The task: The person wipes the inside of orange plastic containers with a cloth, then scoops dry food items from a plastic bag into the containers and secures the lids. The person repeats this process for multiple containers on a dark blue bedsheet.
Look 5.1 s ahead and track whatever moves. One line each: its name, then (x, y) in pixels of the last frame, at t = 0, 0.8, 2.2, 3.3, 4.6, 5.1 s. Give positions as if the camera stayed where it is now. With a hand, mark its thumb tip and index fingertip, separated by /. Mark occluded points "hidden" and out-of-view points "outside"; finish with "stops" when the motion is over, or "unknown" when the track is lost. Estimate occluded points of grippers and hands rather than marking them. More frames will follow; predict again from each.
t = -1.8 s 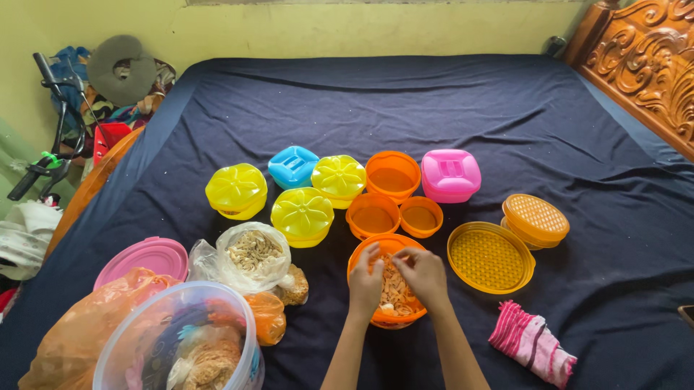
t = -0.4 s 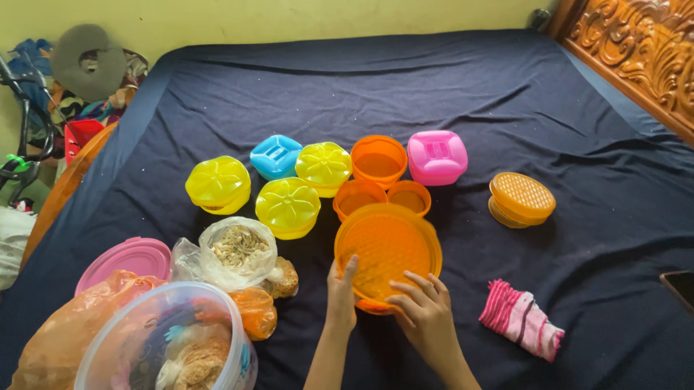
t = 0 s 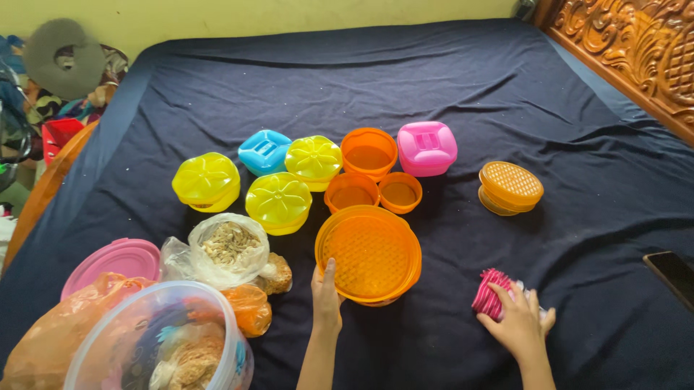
large round orange textured lid: (369, 252) (378, 262) (375, 273) (380, 265) stops
pink striped cloth: (504, 297) (370, 263) (387, 248) (362, 291) (360, 237) (350, 273)
left hand: (331, 260)/(337, 252) (335, 266)/(346, 257) (340, 267)/(351, 262) (330, 268)/(346, 267) (336, 265)/(343, 259) (331, 267)/(348, 268)
right hand: (483, 313)/(493, 284) (379, 287)/(373, 264) (396, 259)/(392, 233) (363, 277)/(357, 256) (367, 252)/(358, 226) (357, 283)/(347, 267)

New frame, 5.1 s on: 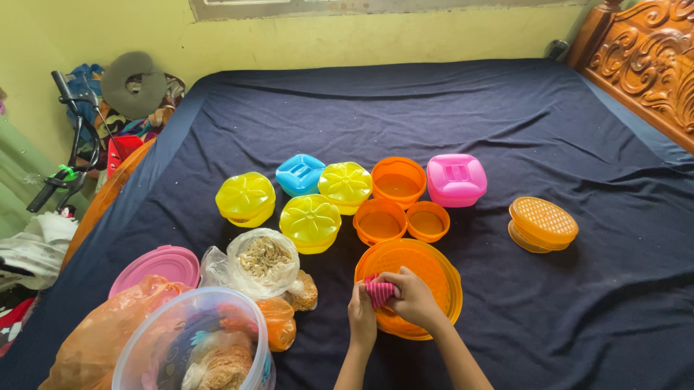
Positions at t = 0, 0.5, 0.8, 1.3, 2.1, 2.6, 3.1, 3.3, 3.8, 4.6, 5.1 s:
large round orange textured lid: (409, 286) (405, 282) (402, 281) (404, 273) (390, 258) (405, 264) (404, 275) (391, 268) (402, 260) (397, 259) (397, 267)
pink striped cloth: (380, 291) (417, 310) (429, 291) (384, 313) (468, 278) (392, 272) (415, 230) (422, 243) (381, 279) (456, 274) (392, 306)
left hand: (360, 285)/(376, 288) (358, 285)/(368, 286) (359, 285)/(367, 282) (349, 279)/(362, 278) (350, 270)/(349, 262) (360, 275)/(362, 265) (370, 276)/(374, 272) (355, 273)/(359, 267) (354, 275)/(357, 264) (341, 273)/(354, 260) (365, 279)/(363, 261)
right hand: (385, 303)/(376, 285) (430, 311)/(424, 304) (437, 295)/(435, 282) (385, 337)/(382, 300) (467, 268)/(462, 265) (379, 295)/(378, 267) (407, 246)/(412, 222) (415, 257)/(421, 234) (375, 298)/(375, 271) (447, 273)/(431, 274) (393, 320)/(390, 288)

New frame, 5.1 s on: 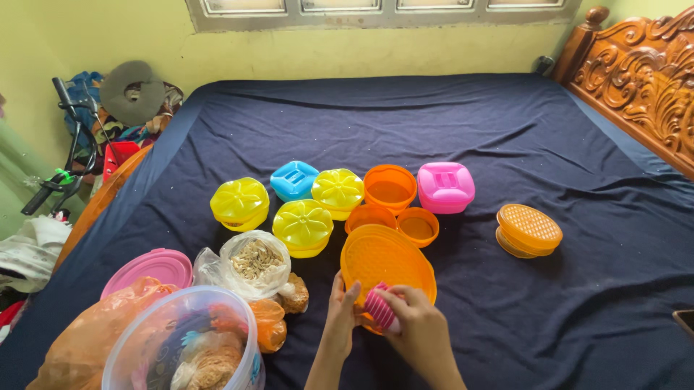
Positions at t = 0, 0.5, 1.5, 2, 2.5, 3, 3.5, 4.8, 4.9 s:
large round orange textured lid: (388, 273) (397, 282) (382, 266) (366, 268) (347, 256) (402, 284) (393, 285) (390, 287) (391, 298)
pink striped cloth: (381, 308) (364, 279) (365, 307) (450, 262) (594, 369) stops
large orange plastic container: (385, 303) (385, 303) (385, 303) (385, 303) (385, 303) (385, 303) (398, 293) (386, 289) (389, 287)
left hand: (357, 284)/(356, 267) (358, 305)/(360, 276) (358, 308)/(341, 274) (349, 308)/(327, 275) (346, 306)/(324, 270) (382, 330)/(390, 297) (373, 311)/(362, 289) (360, 276)/(346, 280) (359, 287)/(345, 287)
right hand: (383, 323)/(380, 292) (359, 304)/(353, 283) (369, 307)/(377, 303) (451, 272)/(455, 261) (536, 349)/(583, 341) (437, 298)/(441, 281) (417, 304)/(429, 279) (406, 278)/(425, 258) (419, 274)/(432, 260)

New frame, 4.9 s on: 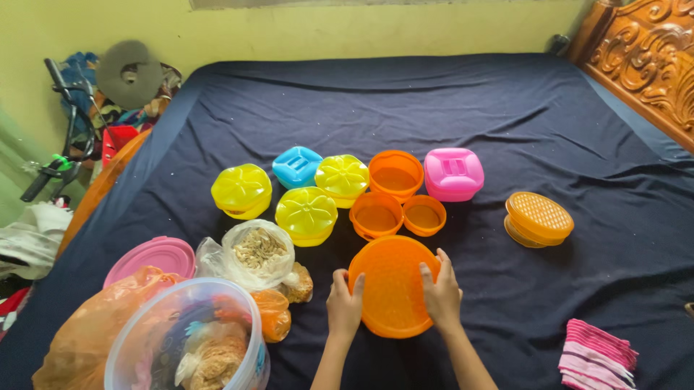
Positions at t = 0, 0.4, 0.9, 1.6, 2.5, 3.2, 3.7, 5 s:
large round orange textured lid: (395, 286) (393, 319) (393, 319) (396, 292) (398, 304) (388, 288) (387, 276) (525, 261)
large orange plastic container: (395, 284) (392, 304) (392, 295) (395, 277) (395, 283) (388, 273) (388, 269) (508, 275)
left hand: (362, 275)/(348, 274) (372, 282)/(356, 260) (388, 266)/(375, 264) (342, 261)/(344, 262) (390, 270)/(372, 259) (360, 256)/(347, 252) (375, 295)/(336, 268) (403, 300)/(389, 276)
right hand: (423, 262)/(437, 248) (397, 270)/(411, 254) (386, 281)/(399, 261) (417, 266)/(423, 251) (397, 275)/(406, 253) (413, 263)/(419, 260) (402, 295)/(426, 276) (544, 284)/(541, 302)

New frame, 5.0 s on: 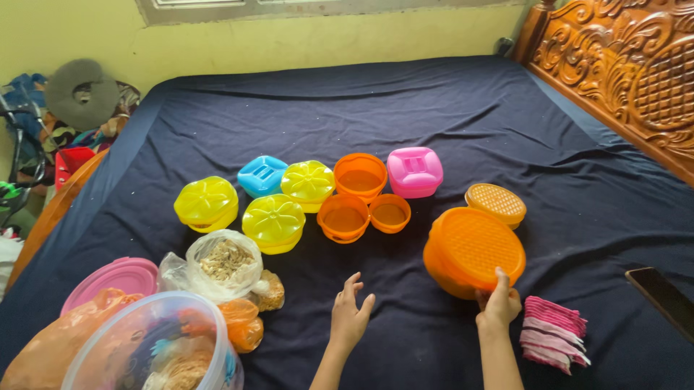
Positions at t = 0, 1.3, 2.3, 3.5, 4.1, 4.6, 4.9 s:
large round orange textured lid: (481, 248) (511, 245) stops
pink striped cloth: (554, 334) (554, 334) (554, 334) (557, 321) (340, 283) (347, 275) (359, 273)
large orange plastic container: (467, 262) (503, 259) stops
medium orange plastic container: (360, 177) (355, 156) (372, 201) (360, 293) stops
left hand: (372, 296)/(357, 274) (346, 262)/(332, 240) (348, 280)/(338, 268) (340, 308)/(333, 286) (341, 315)/(330, 286) stops
right hand: (500, 268)/(500, 286) (370, 189)/(361, 174) (376, 259)/(368, 246) (546, 322)/(564, 312) (350, 296)/(338, 278) (361, 286)/(356, 263) (370, 294)/(373, 269)

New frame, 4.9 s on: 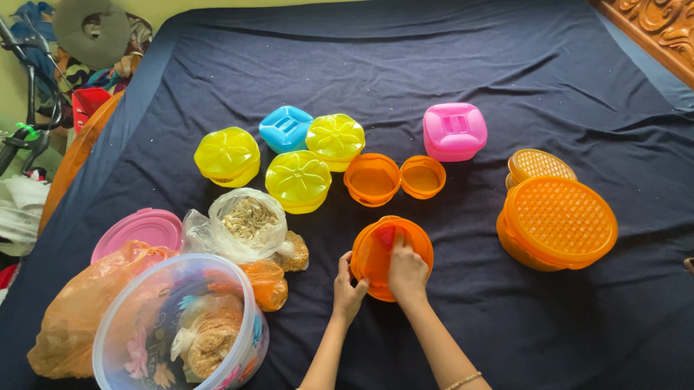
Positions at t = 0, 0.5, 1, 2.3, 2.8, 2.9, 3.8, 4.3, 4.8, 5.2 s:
pink striped cloth: (388, 237) (395, 244) (375, 256) (391, 249) (399, 264) (399, 264) (424, 277) (384, 294) (400, 270) (398, 273)
left hand: (368, 277)/(357, 253) (388, 298)/(358, 264) (356, 237)/(353, 221) (379, 249)/(374, 232) (376, 250)/(370, 233) (376, 250)/(370, 234) (353, 251)/(356, 236) (371, 257)/(372, 239) (379, 247)/(381, 231) (366, 255)/(359, 233)
right hand: (397, 258)/(402, 232) (395, 259)/(400, 232) (375, 275)/(367, 250) (391, 253)/(399, 239) (398, 271)/(412, 247) (399, 273)/(414, 249) (420, 264)/(415, 246) (381, 290)/(375, 286) (402, 274)/(407, 262) (400, 259)/(394, 257)

